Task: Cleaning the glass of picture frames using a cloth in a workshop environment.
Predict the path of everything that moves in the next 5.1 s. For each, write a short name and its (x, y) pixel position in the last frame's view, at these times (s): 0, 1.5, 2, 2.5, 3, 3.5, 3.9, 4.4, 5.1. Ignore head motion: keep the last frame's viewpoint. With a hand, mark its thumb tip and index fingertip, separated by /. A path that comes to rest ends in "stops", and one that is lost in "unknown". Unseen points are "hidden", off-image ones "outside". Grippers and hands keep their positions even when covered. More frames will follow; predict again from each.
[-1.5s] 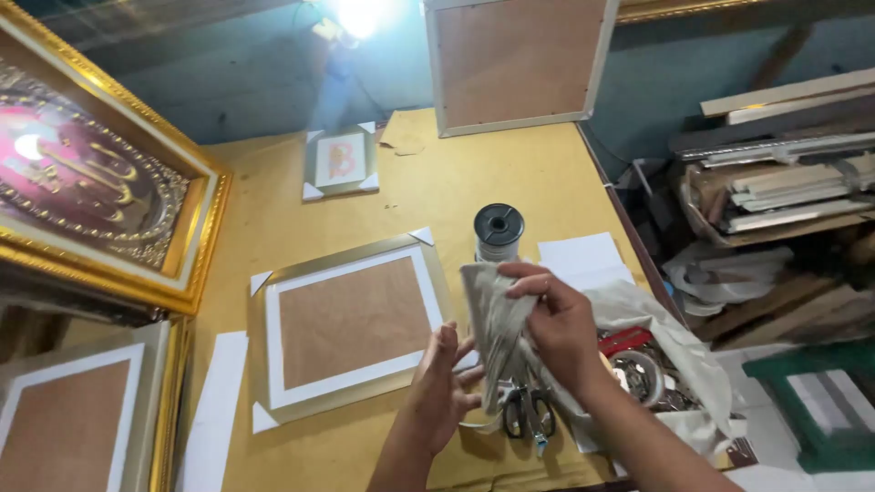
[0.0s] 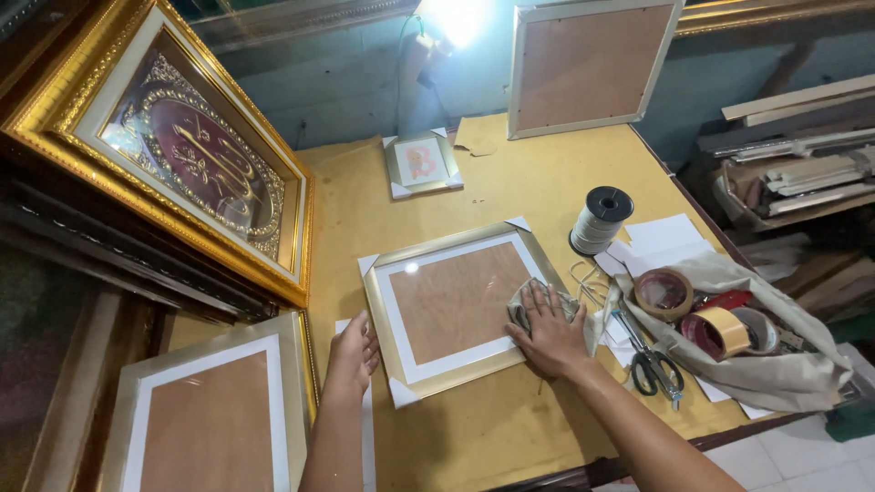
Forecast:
champagne picture frame with white mat and corner protectors: (461, 306) (434, 298) (440, 307) (447, 316) (438, 311) (440, 308) (434, 312) (427, 329) (432, 335)
gray cleaning cloth: (545, 312) (472, 241) (448, 249) (407, 312) (486, 348) (432, 386) (561, 344) (450, 339) (401, 310)
left hand: (369, 302)/(367, 323) (325, 279)/(349, 249) (319, 293)/(344, 261) (309, 321)/(345, 286) (300, 301)/(339, 270) (323, 299)/(348, 273) (334, 293)/(352, 276) (303, 317)/(322, 292) (296, 333)/(317, 300)
right hand: (507, 321)/(523, 292) (429, 235)/(447, 216) (413, 258)/(418, 223) (378, 308)/(385, 280) (456, 366)/(449, 325) (393, 451)/(387, 379) (518, 354)/(534, 319) (400, 347)/(411, 311) (360, 319)/(371, 287)

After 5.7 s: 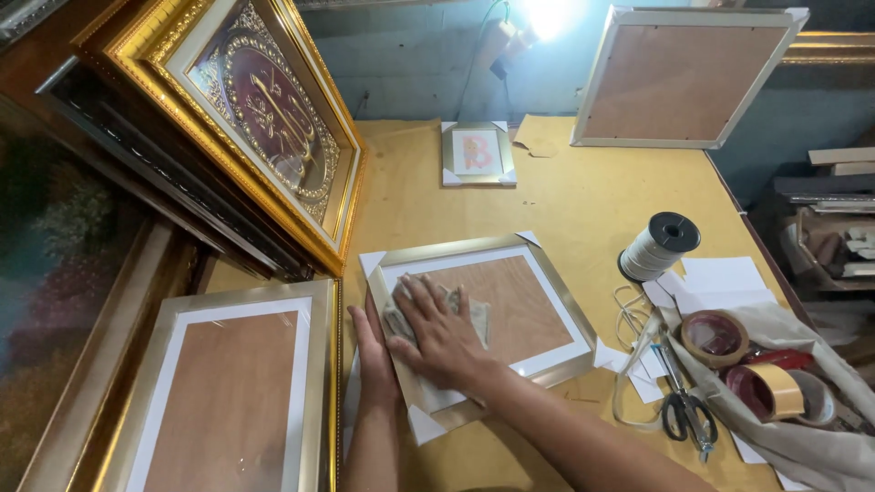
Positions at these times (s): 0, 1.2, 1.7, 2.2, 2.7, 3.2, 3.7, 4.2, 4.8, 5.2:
champagne picture frame with white mat and corner protectors: (477, 323) (477, 319) (468, 325) (475, 323) (522, 311) (557, 322) (557, 325) (542, 329) (571, 234) (572, 244)
gray cleaning cloth: (437, 316) (521, 372) (535, 313) (468, 295) (507, 255) (626, 237) (638, 247) (659, 240) (654, 80) (606, 90)
left hand: (351, 294)/(373, 266) (358, 297)/(402, 283) (335, 298)/(372, 274) (366, 304)/(368, 296) (435, 291)/(420, 246) (467, 308)/(444, 269) (470, 310)/(444, 276) (462, 325)/(437, 292) (484, 316)/(434, 277) (558, 239)/(554, 196)
right hand: (386, 342)/(394, 293) (480, 391)/(480, 374) (487, 304)/(501, 282) (419, 296)/(428, 271) (453, 287)/(465, 228) (562, 248)/(565, 214) (648, 260)/(655, 254) (675, 265)/(673, 243) (713, 51)/(671, 97) (660, 53)/(618, 100)

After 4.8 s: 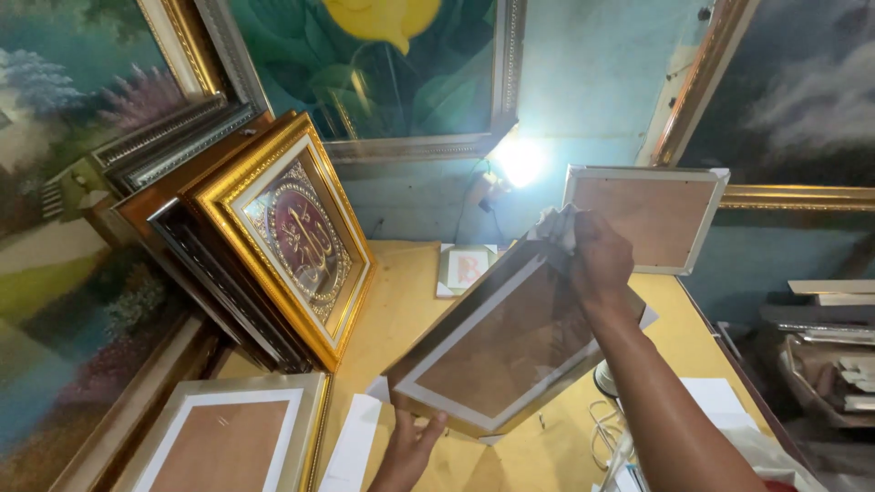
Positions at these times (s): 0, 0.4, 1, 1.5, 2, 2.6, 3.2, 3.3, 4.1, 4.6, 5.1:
champagne picture frame with white mat and corner protectors: (509, 342) (496, 348) (466, 359) (442, 365) (483, 335) (492, 329) (478, 348) (485, 350) (476, 356) (496, 332) (462, 342)
gray cleaning cloth: (555, 230) (513, 236) (435, 249) (548, 270) (562, 236) (474, 269) (469, 292) (448, 301) hidden hidden (507, 259)
left hand: (440, 414)/(403, 376) (452, 336)/(457, 306) (422, 272)/(419, 259) (370, 295)/(371, 278) (369, 327)/(370, 315) (412, 328)/(390, 295) (386, 322)/(395, 326) (384, 326)/(399, 336) (354, 370)/(345, 358) (353, 342)/(368, 332) (384, 291)/(393, 293)
right hand: (587, 214)/(572, 241) (538, 216)/(528, 242) (436, 246)/(425, 235) (558, 254)/(526, 270) (579, 224)/(565, 249) (466, 257)/(470, 269) (444, 306)/(433, 289) (418, 321)/(412, 302) (615, 268)/(577, 290) (523, 231)/(517, 246) (489, 264)/(486, 284)

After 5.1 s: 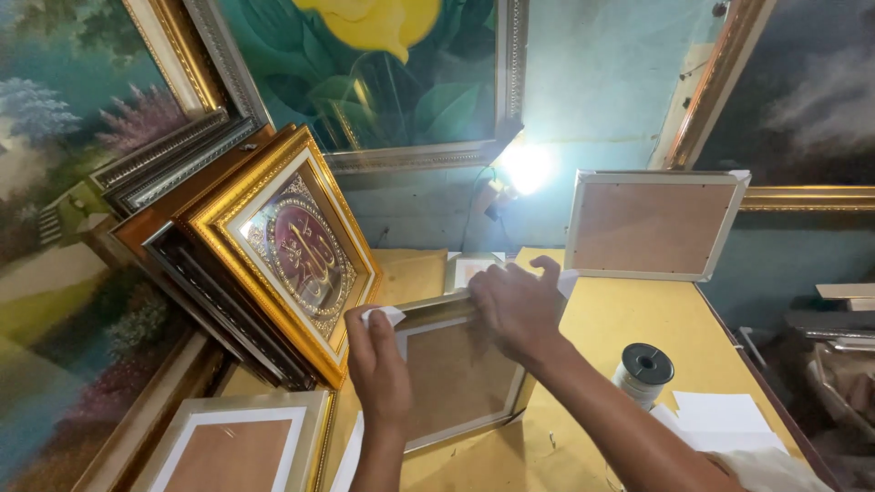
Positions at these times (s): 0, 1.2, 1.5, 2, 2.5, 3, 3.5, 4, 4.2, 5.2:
champagne picture frame with white mat and corner protectors: (458, 369) (466, 379) (483, 353) (458, 348) (387, 388) (389, 406) (405, 397) (407, 401) (409, 405) (504, 364)
gray cleaning cloth: (506, 277) (559, 253) (577, 218) (514, 206) (477, 306) (331, 322) (382, 310) (539, 317) (548, 342) (487, 251)
left hand: (375, 316)/(386, 317) (367, 330)/(378, 332) (367, 355)/(377, 348) (327, 361)/(312, 339) (325, 315)/(313, 317) (307, 348)/(315, 345) (372, 326)/(352, 326) (324, 338)/(324, 343) (321, 344)/(324, 345) (372, 368)/(355, 350)
right hand: (487, 284)/(485, 303) (592, 275)/(551, 290) (612, 225)/(559, 235) (546, 213)/(542, 218) (454, 323)/(456, 310) (354, 356)/(351, 314) (411, 326)/(387, 295) (561, 303)/(545, 309) (574, 324)/(553, 325) (511, 252)/(528, 279)

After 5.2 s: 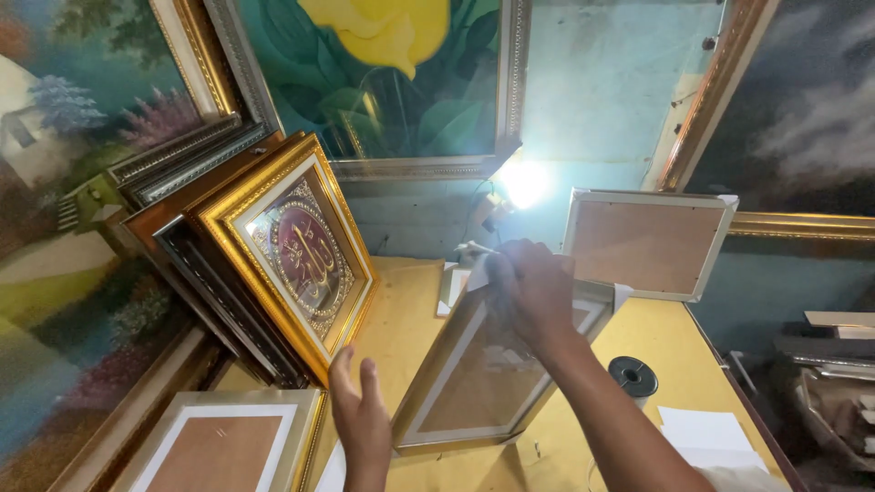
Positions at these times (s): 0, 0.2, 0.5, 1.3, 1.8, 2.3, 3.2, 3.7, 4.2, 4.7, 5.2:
champagne picture frame with white mat and corner protectors: (489, 362) (468, 373) (484, 373) (496, 379) (462, 393) (443, 377) (429, 442) (428, 451) (429, 441) (418, 441) (422, 438)
gray cleaning cloth: (479, 256) (475, 278) (476, 281) (498, 284) (590, 334) (546, 403) (493, 418) (392, 387) (406, 434) (486, 409) (430, 378)
left hand: (365, 363)/(350, 347) (426, 302)/(420, 292) (445, 308)/(442, 308) (443, 311)/(446, 310) (391, 306)/(403, 311) (375, 393)/(370, 373) (327, 400)/(352, 375) (316, 405)/(334, 373) (308, 404)/(329, 380) (309, 398)/(334, 371) (318, 393)/(337, 367)
right hand: (501, 257)/(515, 283) (488, 286)/(485, 302) (501, 288)/(482, 291) (527, 290)/(526, 288) (614, 327)/(583, 328) (570, 384)/(547, 378) (485, 436)/(494, 414) (385, 404)/(391, 377) (400, 444)/(418, 419) (465, 423)/(486, 411) (416, 392)/(429, 373)

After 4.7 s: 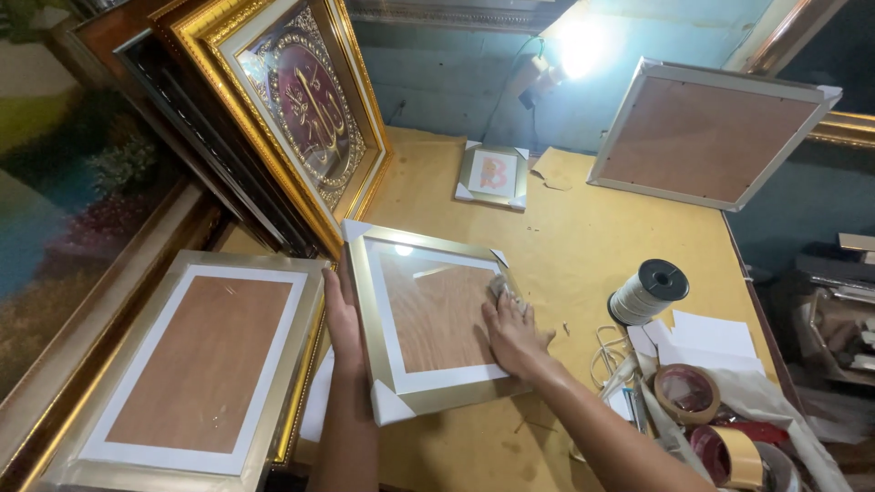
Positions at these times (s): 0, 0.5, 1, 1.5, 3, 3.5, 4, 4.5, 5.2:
champagne picture frame with white mat and corner protectors: (440, 318) (443, 315) (446, 316) (451, 314) (453, 313) (453, 321) (466, 321) (453, 330) (466, 332)
gray cleaning cloth: (505, 292) (451, 257) (454, 314) (520, 333) (495, 275) (392, 325) (410, 337) (431, 259) (537, 336)
left hand: (324, 265)/(350, 238) (333, 260)/(353, 235) (335, 266)/(354, 253) (339, 274)/(367, 256) (356, 251)/(383, 226) (320, 277)/(353, 253) (339, 274)/(378, 249) (351, 266)/(367, 242) (395, 276)/(371, 245)
right hand: (483, 304)/(502, 295) (437, 269)/(449, 251) (439, 335)/(456, 309) (510, 356)/(522, 332) (482, 275)/(487, 269) (385, 365)/(378, 326) (404, 382)/(400, 338) (413, 272)/(420, 260) (539, 319)/(531, 310)

